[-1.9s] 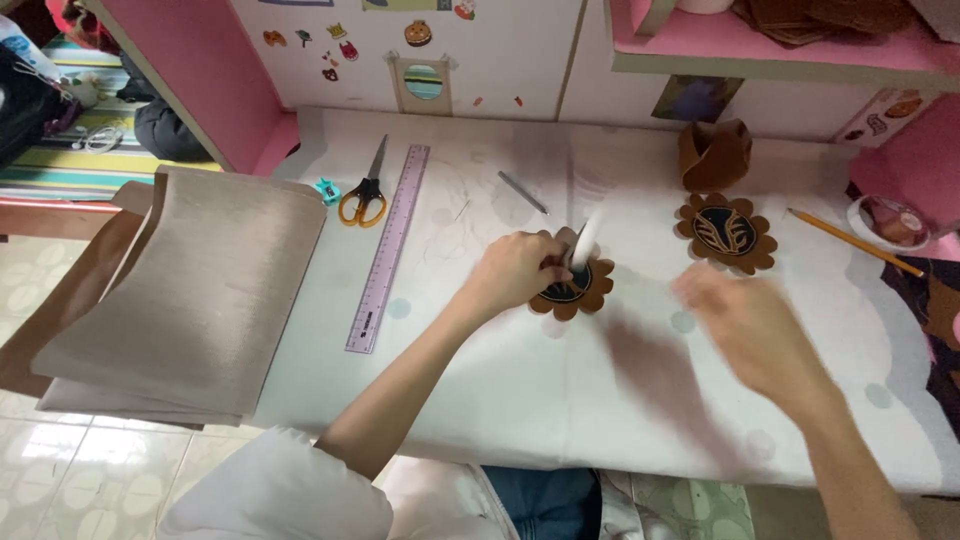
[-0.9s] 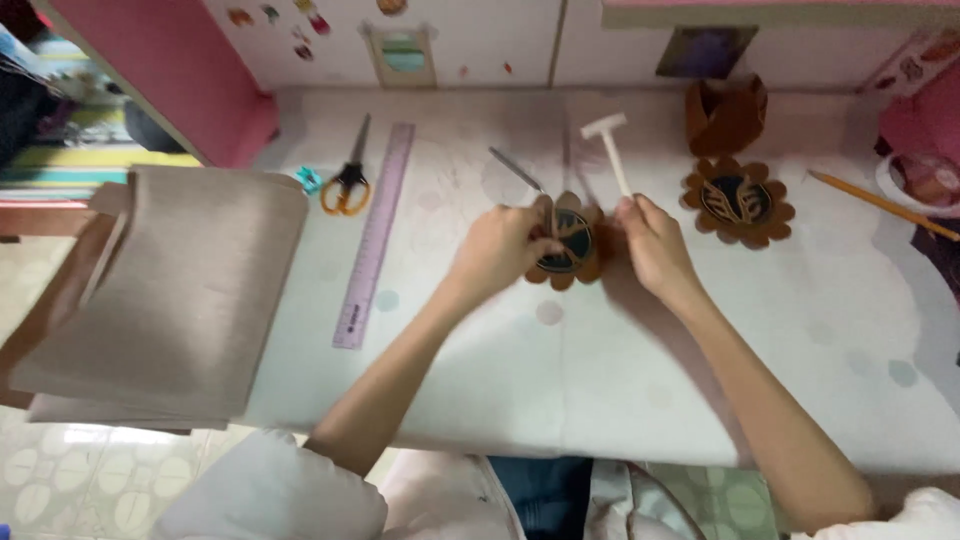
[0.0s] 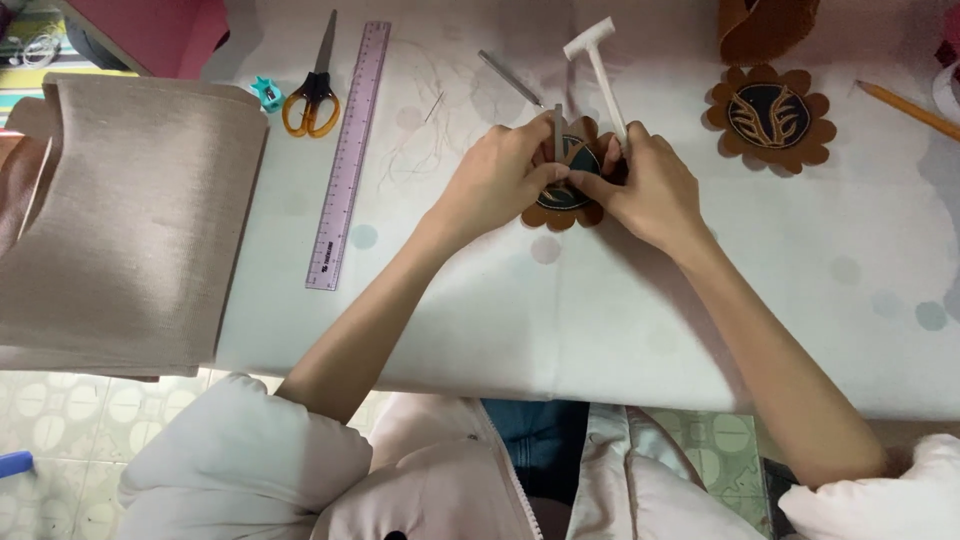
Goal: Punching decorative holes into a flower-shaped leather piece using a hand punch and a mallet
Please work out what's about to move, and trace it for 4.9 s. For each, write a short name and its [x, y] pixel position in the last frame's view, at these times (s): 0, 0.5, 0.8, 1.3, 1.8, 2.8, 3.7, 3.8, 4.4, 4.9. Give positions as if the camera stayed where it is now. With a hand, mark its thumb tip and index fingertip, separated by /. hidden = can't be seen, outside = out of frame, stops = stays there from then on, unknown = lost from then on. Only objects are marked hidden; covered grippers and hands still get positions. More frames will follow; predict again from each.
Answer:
small white mallet: [610, 100] [611, 99] [604, 103] [603, 104] [604, 106] [605, 109] [873, 24] [924, 64] outside [697, 148]
flat metal hand punch: [558, 138] [555, 128] [556, 131] [560, 137] [566, 140] [566, 139] [582, 150] [582, 148] [591, 149] [589, 157]
left hand: [556, 174]/[550, 157] [554, 159]/[545, 156] [556, 162]/[537, 164] [561, 173]/[549, 162] [565, 175]/[553, 167] [564, 175]/[551, 166] [566, 174]/[557, 173] [565, 172]/[560, 175] stops
right hand: [573, 179]/[611, 164] [568, 184]/[615, 168] [572, 189]/[613, 170] [569, 191]/[607, 168] [572, 190]/[606, 168] [571, 188]/[606, 168] [874, 61]/[804, 107] [871, 115]/[800, 138] [882, 113]/[836, 165] [725, 186]/[740, 188]

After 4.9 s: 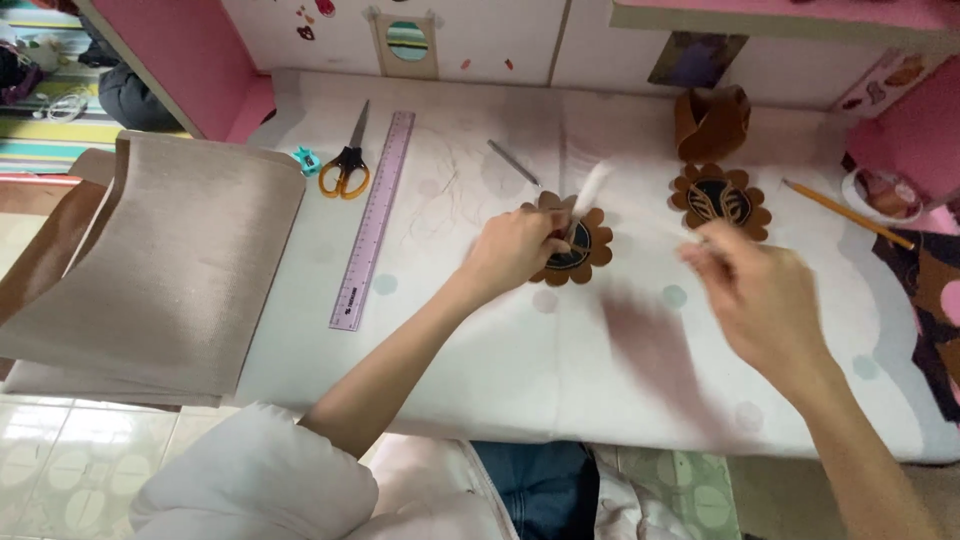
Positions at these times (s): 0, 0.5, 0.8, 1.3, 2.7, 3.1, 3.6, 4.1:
small white mallet: [660, 222] [812, 142] [887, 167] [647, 238] [651, 241] [657, 239] [708, 171] [768, 152]
left hand: [560, 243]/[552, 245] [555, 240]/[546, 242] [559, 242]/[555, 240] [558, 240]/[560, 239] [555, 244]/[568, 219] [554, 241]/[571, 222] [561, 244]/[548, 246] [553, 242]/[549, 246]
right hand: [684, 252]/[695, 255] [766, 204]/[749, 245] [842, 198]/[801, 215] [667, 261]/[684, 287] [703, 286]/[692, 280] [682, 260]/[705, 276] [756, 241]/[726, 232] [735, 225]/[721, 207]

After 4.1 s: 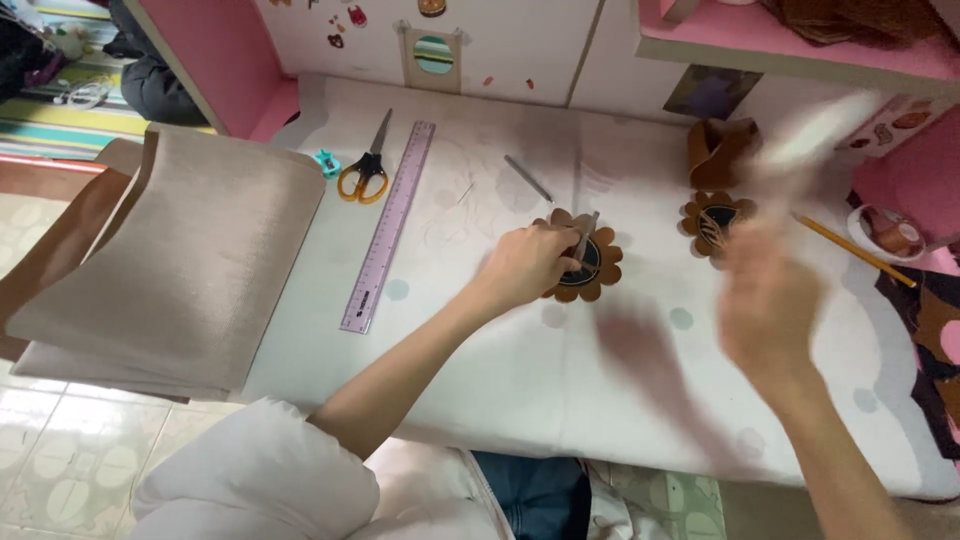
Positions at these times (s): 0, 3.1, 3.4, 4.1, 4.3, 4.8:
small white mallet: [783, 187] hidden hidden [653, 240] [736, 190] [704, 217]
left hand: [568, 260]/[564, 263] [580, 247]/[567, 243] [579, 246]/[565, 241] [582, 245]/[579, 248] stops

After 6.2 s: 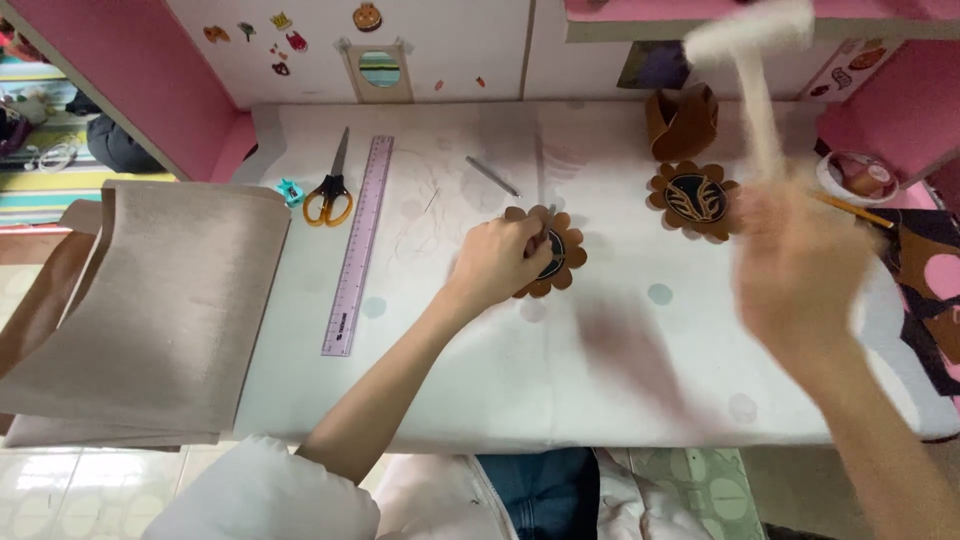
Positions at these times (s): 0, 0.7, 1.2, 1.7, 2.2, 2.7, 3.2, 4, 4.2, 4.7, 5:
brown leather flower with black center: [540, 252] [539, 254] [541, 254] [538, 255] [541, 242] [529, 236] [557, 306] [553, 273] stops
small white mallet: [762, 135] [754, 150] [616, 252] [781, 115] [835, 131] [886, 192] [837, 206] [768, 207] [766, 209] [731, 227] [729, 240]
flat metal hand punch: [540, 234] [541, 234] [551, 224] [547, 227] [507, 185] [500, 191] [576, 249] [564, 241] [564, 243] [549, 239] [546, 235]
left hand: [536, 245]/[528, 254] [537, 248]/[527, 259] [532, 255]/[534, 244] [528, 257]/[534, 247] [529, 203]/[528, 226] [517, 193]/[519, 214] [580, 273]/[564, 286] [555, 264]/[549, 269] [551, 265]/[553, 267] [546, 260]/[547, 263] [547, 257]/[547, 260]
right hand: [724, 213]/[724, 214] [712, 233]/[719, 233] [671, 256]/[683, 256] [758, 196]/[754, 204] [811, 186]/[786, 221] [880, 224]/[850, 256] [840, 239]/[814, 266] [781, 239]/[758, 279] [779, 241]/[756, 280] [754, 251]/[737, 288] [750, 256]/[732, 293]

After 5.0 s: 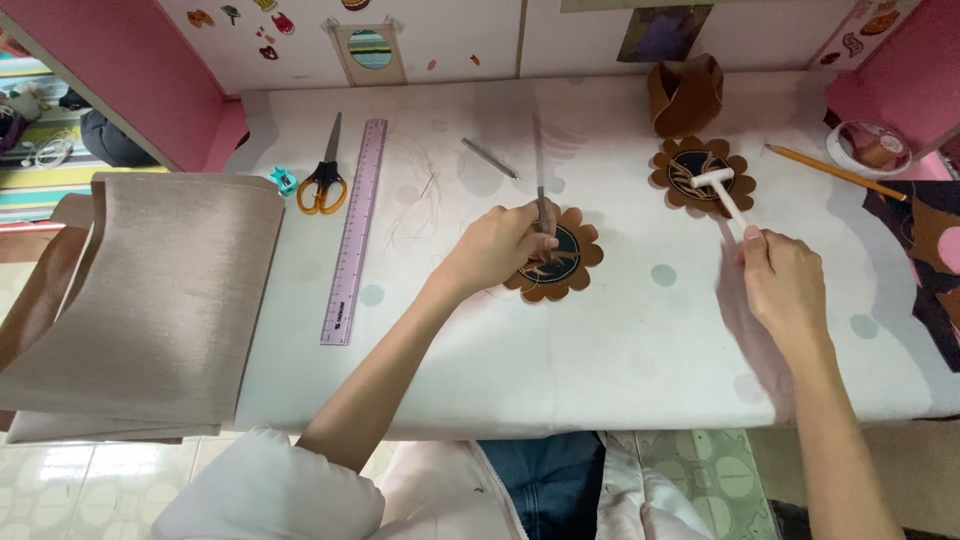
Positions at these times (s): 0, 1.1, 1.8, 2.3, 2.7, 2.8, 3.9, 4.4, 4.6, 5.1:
brown leather flower with black center: [554, 255] [540, 253] [542, 251] [567, 186] [587, 165] [601, 160] [572, 171] [564, 187] [560, 192] [552, 199]
flat metal hand punch: [542, 213] [498, 159] [528, 147] stops
sewing needle with thread: [426, 186] [426, 186] [425, 165] [450, 163] [446, 174] [440, 163] [545, 187] [536, 197] stops
left hand: [546, 237]/[546, 241] [507, 195]/[501, 153] [430, 178]/[421, 176] [446, 163]/[461, 162] [434, 177]/[440, 170] [437, 165]/[444, 155] [531, 204]/[540, 196] [524, 209]/[534, 202] stops
right hand: [756, 231]/[738, 269] [548, 226]/[570, 195] [540, 269]/[540, 238] [573, 190]/[589, 190] [592, 172]/[596, 175] [597, 166]/[604, 168] [548, 184]/[574, 188] [549, 196]/[566, 206] [552, 200]/[561, 205] [547, 201]/[538, 197]

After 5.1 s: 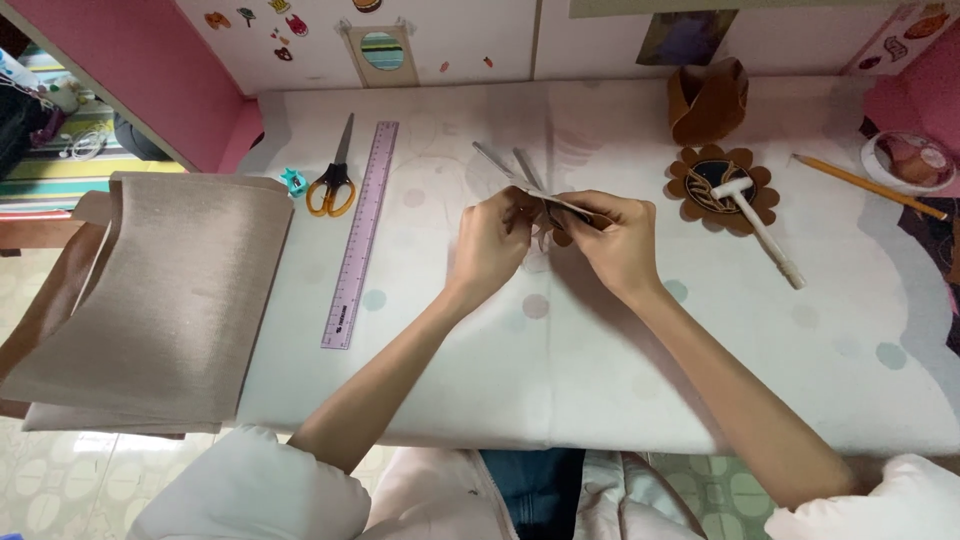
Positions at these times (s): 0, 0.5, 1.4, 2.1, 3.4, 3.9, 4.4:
brown leather flower with black center: [558, 208] [570, 188] [558, 209] [554, 213] [576, 174] [573, 182] [632, 137]
sewing needle with thread: [538, 210] [537, 187] hidden hidden hidden hidden [386, 149]
left hand: [523, 220]/[538, 217] [518, 189]/[524, 204] [510, 199]/[514, 203] [499, 198]/[505, 202] [518, 194]/[528, 197] [510, 201]/[510, 200] [390, 157]/[384, 148]
right hand: [554, 211]/[544, 206] [560, 200]/[571, 212] [536, 217]/[539, 208] [525, 216]/[535, 219] [575, 191]/[573, 197] [566, 193]/[567, 201] [627, 158]/[634, 158]

